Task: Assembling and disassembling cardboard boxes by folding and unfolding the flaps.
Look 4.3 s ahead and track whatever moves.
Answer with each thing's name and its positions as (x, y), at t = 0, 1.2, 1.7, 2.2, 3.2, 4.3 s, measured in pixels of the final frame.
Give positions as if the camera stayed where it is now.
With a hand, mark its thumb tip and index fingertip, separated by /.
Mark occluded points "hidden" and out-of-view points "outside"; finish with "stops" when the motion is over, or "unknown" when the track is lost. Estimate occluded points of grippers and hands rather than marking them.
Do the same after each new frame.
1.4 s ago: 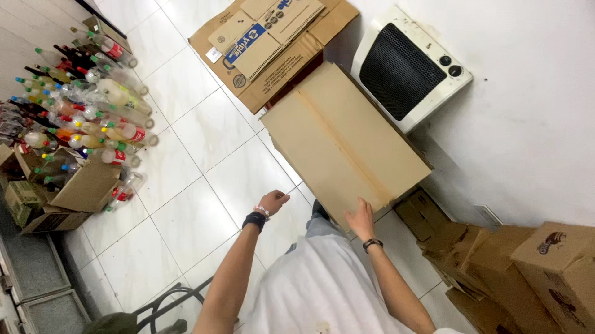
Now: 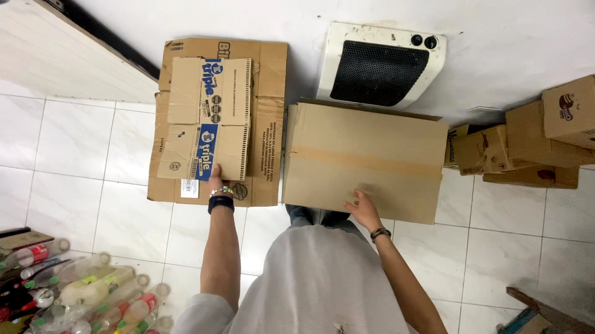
small cardboard box with blue 'triple' stripe: (207, 121) (389, 183) (403, 178) (383, 167) (396, 159) (398, 165)
left hand: (213, 160)/(214, 164) (328, 174)/(301, 161) (308, 175)/(297, 173) (300, 179)/(306, 165) (328, 172)/(317, 166) (341, 176)/(331, 162)
right hand: (342, 200)/(356, 190) (447, 185)/(439, 180) (452, 173)/(462, 165) (410, 163)/(402, 158) (429, 146)/(436, 135) (385, 206)/(373, 160)

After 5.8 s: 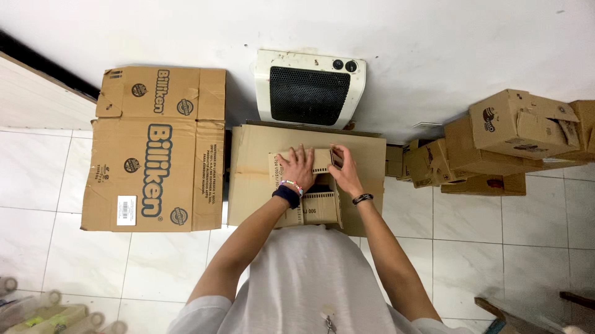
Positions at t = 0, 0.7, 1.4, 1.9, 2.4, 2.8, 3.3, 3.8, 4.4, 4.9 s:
left hand: (318, 174)/(312, 148) (312, 157)/(303, 148) (303, 153)/(303, 149) (311, 159)/(305, 151) (305, 158)/(306, 146) (290, 174)/(286, 149) (290, 186)/(265, 185) (315, 221)/(309, 218) (308, 203)/(284, 185) (297, 205)/(277, 184)
right hand: (326, 166)/(334, 145) (331, 173)/(322, 157) (307, 172)/(316, 160) (293, 200)/(303, 173) (305, 223)/(318, 184) (314, 222)/(324, 183) (333, 184)/(342, 192) (308, 181)/(334, 163) (315, 186)/(344, 163) (309, 177)/(331, 143)

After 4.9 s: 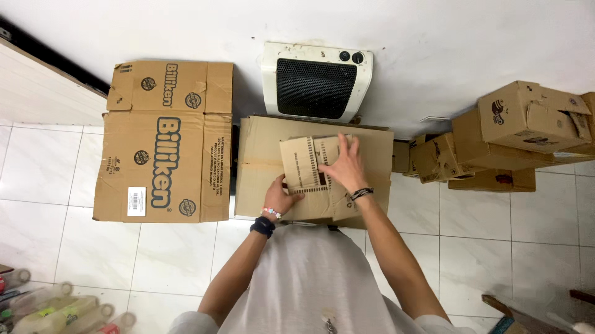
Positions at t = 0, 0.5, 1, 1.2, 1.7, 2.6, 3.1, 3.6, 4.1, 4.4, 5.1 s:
small cardboard box with blue 'triple' stripe: (320, 178) (310, 190) (313, 188) (313, 187) (312, 183) (319, 174) (320, 143) (318, 151) (312, 160) (310, 162) (308, 176)
left hand: (305, 196)/(284, 175) (298, 189)/(281, 155) (316, 176)/(314, 150) (317, 168)/(311, 148) (329, 171)/(322, 150) (304, 160)/(290, 144) (275, 140)/(280, 130) (264, 146)/(266, 138) (298, 180)/(297, 173) (296, 191)/(289, 176) (315, 177)/(294, 157)
right hand: (317, 166)/(339, 133) (307, 183)/(328, 157) (318, 180)/(338, 157) (322, 188)/(337, 160) (330, 174)/(349, 160) (326, 178)/(342, 169) (373, 156)/(355, 154) (355, 171)/(355, 152) (318, 197)/(320, 183) (312, 196)/(319, 189) (332, 156)/(346, 142)

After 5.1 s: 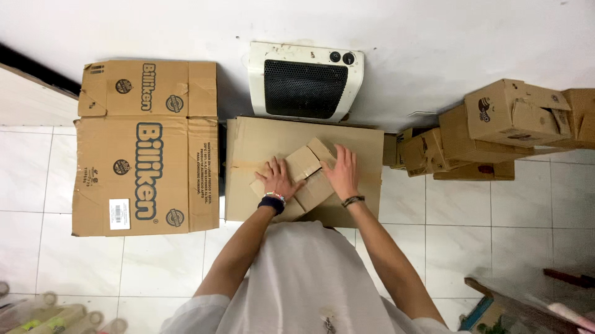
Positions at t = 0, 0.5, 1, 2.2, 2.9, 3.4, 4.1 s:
left hand: (305, 180)/(283, 160) (293, 154)/(281, 159) (295, 184)/(286, 160) (280, 186)/(270, 172) (306, 187)/(298, 165) (307, 171)/(298, 161) (306, 184)/(303, 169)
right hand: (322, 160)/(336, 145) (326, 174)/(319, 161) (311, 218)/(316, 187) (311, 198)/(316, 157) (299, 195)/(313, 166) (304, 195)/(316, 165) (303, 212)/(315, 181)

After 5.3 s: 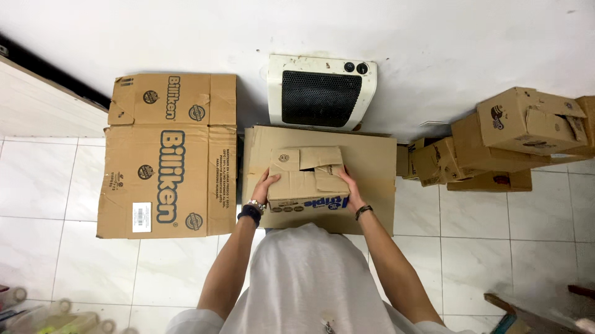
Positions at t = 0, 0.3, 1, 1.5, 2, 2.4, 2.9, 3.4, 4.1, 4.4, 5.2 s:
small cardboard box with blue 'triple' stripe: (307, 177) (306, 178) (357, 198) (430, 221) (471, 194) (535, 155) (557, 113) (549, 114) stops
left hand: (283, 173)/(272, 164) (278, 170)/(269, 162) (332, 192)/(327, 171) (424, 221)/(407, 197) (463, 187)/(446, 170) (534, 147)/(511, 130) (562, 109)/(536, 102) (547, 112)/(523, 105) (536, 155)/(497, 154) (468, 213)/(445, 214) (360, 232)/(346, 234)
right hand: (332, 163)/(337, 165) (337, 165)/(338, 170) (406, 205)/(394, 203) (495, 232)/(474, 227) (544, 198)/(521, 197) outside/(584, 156) outside outside (589, 155)/outside (536, 188)/(535, 163) (415, 214)/(409, 186)

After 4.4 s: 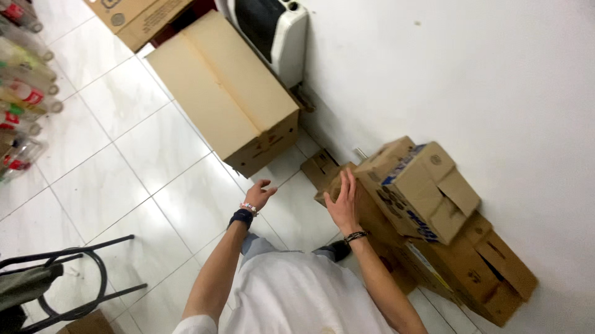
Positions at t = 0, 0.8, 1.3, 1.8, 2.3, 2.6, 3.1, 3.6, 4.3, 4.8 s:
large brown Billiken cardboard box: (139, 17) (139, 17) (139, 17) outside outside outside (152, 33) (191, 53) (154, 23) (158, 6)
left hand: (279, 187)/(271, 180) (192, 116)/(190, 116) (160, 70)/(157, 75) (119, 24)/(122, 40) outside outside outside/(105, 0) outside/(160, 24) outside outside
right hand: (325, 194)/(341, 171) (227, 127)/(247, 109) (193, 72)/(216, 61) (160, 47)/(184, 44) (166, 37)/(190, 42) outside (250, 60)/(257, 56) (236, 109)/(256, 104) (219, 70)/(233, 65) (186, 11)/outside

